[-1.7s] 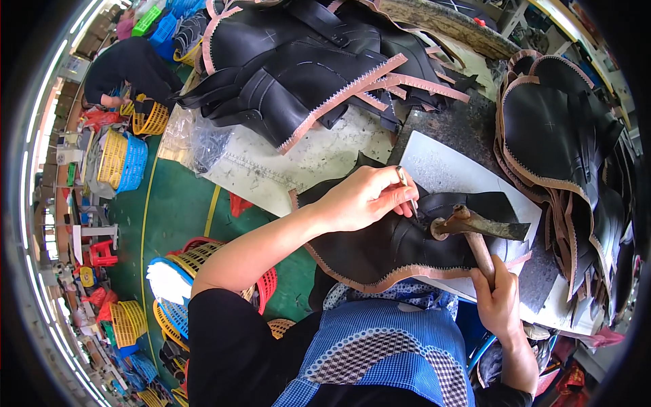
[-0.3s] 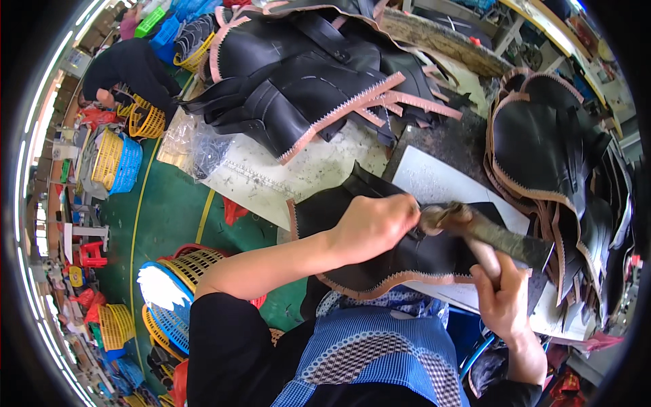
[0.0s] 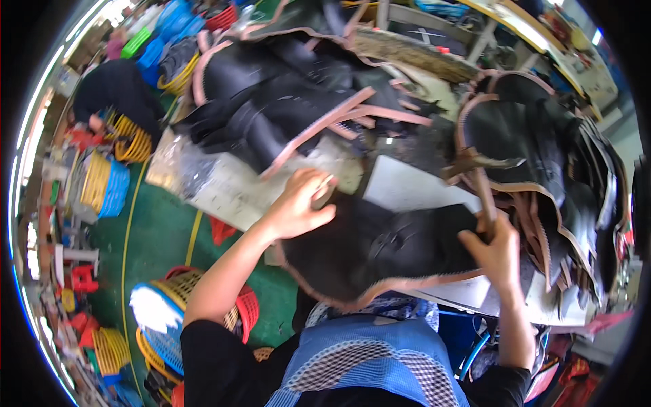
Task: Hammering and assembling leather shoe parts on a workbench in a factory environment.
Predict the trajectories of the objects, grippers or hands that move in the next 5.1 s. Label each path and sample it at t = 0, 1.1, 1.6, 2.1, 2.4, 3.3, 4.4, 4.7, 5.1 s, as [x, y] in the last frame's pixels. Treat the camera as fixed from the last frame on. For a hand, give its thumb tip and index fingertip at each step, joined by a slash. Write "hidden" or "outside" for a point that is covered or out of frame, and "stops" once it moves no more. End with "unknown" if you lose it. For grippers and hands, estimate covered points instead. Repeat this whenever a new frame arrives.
hammer with wooden handle: [482, 185] [585, 213] [485, 174] [483, 172] [487, 173] [466, 240] [476, 256] [468, 261] [469, 270]
small metal hole punch: [327, 190] [449, 314] [301, 142] [149, 100] [349, 121] [381, 194] [415, 243] [444, 193] [422, 226]
black leather shoe upper with pink trim: [381, 244] [538, 153] stops
black leather shoe upper with pink trim: [275, 122] [275, 122] [275, 122] [196, 60] [259, 115] [382, 224] [422, 262] [416, 264] [422, 266]
left hand: [329, 209]/[327, 190] [438, 312]/[447, 302] [308, 172]/[300, 157] [184, 74]/[169, 116] [332, 125]/[333, 123] [364, 200]/[376, 186] [399, 246]/[392, 240] [449, 206]/[438, 215] [427, 229]/[425, 234]
right hand: [465, 234]/[483, 230] [563, 232]/[545, 245] [475, 204]/[474, 218] [474, 201]/[473, 214] [477, 204]/[474, 214] [471, 279]/[478, 284] [483, 284]/[494, 284] [472, 287]/[482, 287] [471, 292]/[480, 284]

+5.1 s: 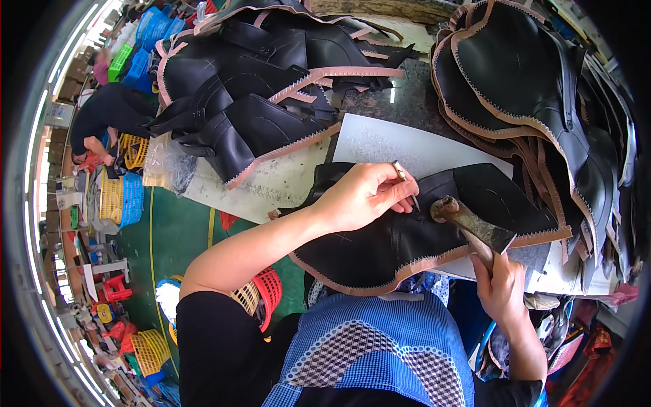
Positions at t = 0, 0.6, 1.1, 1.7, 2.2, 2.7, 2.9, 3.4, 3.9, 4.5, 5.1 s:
hammer with wooden handle: [474, 234] [525, 266] [524, 213] [464, 222] [472, 213] [517, 198] [510, 198] [527, 161] [565, 169] hidden [486, 151]
small metal hole punch: [407, 185] [434, 218] [410, 186] [396, 175] [399, 186] [392, 180] [395, 180] [365, 145] [237, 192] [225, 159] [218, 139]
black leather shoe upper with pink trim: [407, 232] [412, 239] [413, 227] [399, 233] [400, 234] [400, 233] [401, 230] [396, 230] [394, 236] [536, 79] [536, 79]
left hand: [413, 188]/[414, 195] [422, 219]/[417, 213] [416, 196]/[410, 192] [405, 181]/[401, 185] [403, 199]/[400, 195] [400, 185]/[393, 188] [402, 187]/[395, 188] [372, 165]/[367, 169] [270, 228]/[240, 208] [466, 202]/[465, 164] [232, 147]/[211, 147]
right hand: [478, 261]/[487, 252] [494, 288]/[497, 276] [512, 259]/[513, 257] [471, 257]/[484, 260] [477, 255]/[488, 260] [493, 243]/[496, 250] [497, 245]/[497, 246] [512, 206]/[518, 204] [513, 243]/[535, 237] [631, 221]/[630, 213] [472, 194]/[472, 206]

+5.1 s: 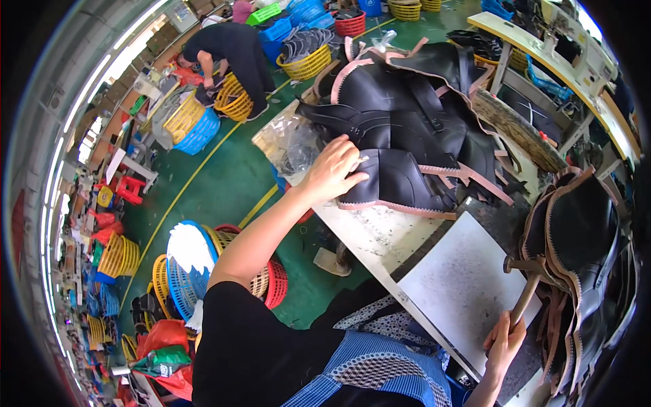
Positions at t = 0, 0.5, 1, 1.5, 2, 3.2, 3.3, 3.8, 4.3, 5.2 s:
hammer with wooden handle: [532, 285] [534, 288] [548, 359] [493, 310] [475, 313] [510, 311] [535, 306] [486, 323] [479, 305] [506, 299]
small metal hole punch: [360, 161] [423, 198] [495, 247] [432, 271] [469, 227] [456, 263] [454, 255] [458, 276] [448, 247] [451, 252]
black leather shoe upper with pink trim: [381, 175] [427, 145] [468, 290] [436, 277] [435, 282] [431, 285] [433, 284] [434, 289] [429, 281] [425, 283]
left hand: [365, 175]/[351, 162] [443, 63]/[421, 67] [494, 251]/[484, 243] [427, 271]/[421, 263] [469, 230]/[458, 228] [454, 269]/[448, 263] [458, 260]/[452, 261] [458, 283]/[454, 276] [454, 248]/[452, 254] [452, 264]/[448, 261]
right hand: [508, 310]/[502, 319] [510, 312]/[503, 319] [518, 381]/[511, 386] [478, 340]/[479, 352] [469, 338]/[478, 336] [488, 340]/[489, 335] [506, 335]/[500, 345] [473, 347]/[477, 336] [471, 333]/[477, 340] [486, 328]/[488, 325]

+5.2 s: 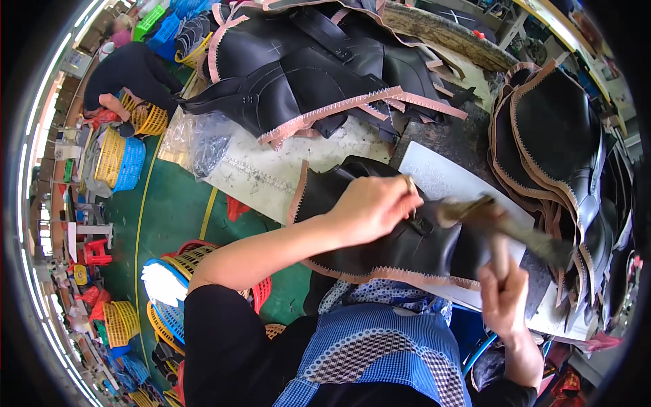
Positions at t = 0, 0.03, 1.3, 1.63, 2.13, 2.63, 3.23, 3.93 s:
hammer with wooden handle: [496, 232] [508, 225] [569, 221] hidden [529, 207] [516, 204] [515, 204] [597, 258]
small metal hole punch: [412, 195] [409, 192] [305, 127] [507, 98] [312, 43] [168, 65] [281, 113] [457, 283]
black leather shoe upper with pink trim: [395, 239] [394, 239] [413, 225] [572, 139] stops
black leather shoe upper with pink trim: [290, 94] [290, 94] [290, 94] [290, 94] [290, 94] [227, 30] [322, 112] [425, 235]
left hand: [419, 210]/[413, 207] [417, 202]/[410, 202] [321, 165]/[303, 141] [494, 148]/[499, 102] [418, 169]/[417, 150] [214, 66]/[187, 88] [315, 128]/[281, 129] [456, 295]/[445, 281]
right hand: [482, 271]/[485, 266] [489, 266]/[491, 267] [516, 265]/[533, 268] [622, 234]/[624, 246] [518, 239]/[510, 256] [496, 238]/[493, 248] [494, 240]/[493, 250] [571, 284]/[553, 292]

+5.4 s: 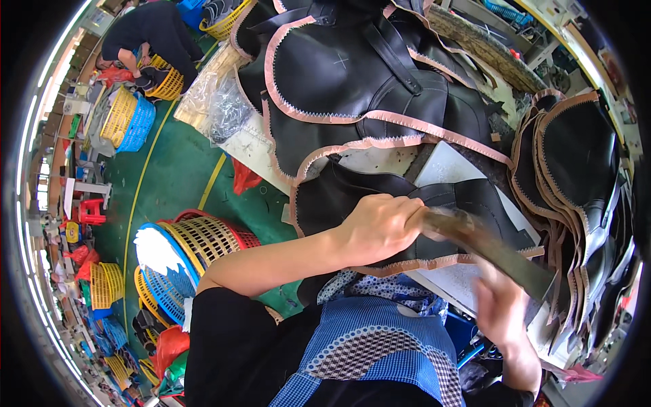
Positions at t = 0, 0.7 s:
hammer with wooden handle: [484, 252] [505, 224]
small metal hole punch: [422, 214] [410, 190]
left hand: [420, 224]/[416, 216] [418, 197]/[410, 198]
right hand: [492, 283]/[494, 269] [495, 265]/[495, 269]

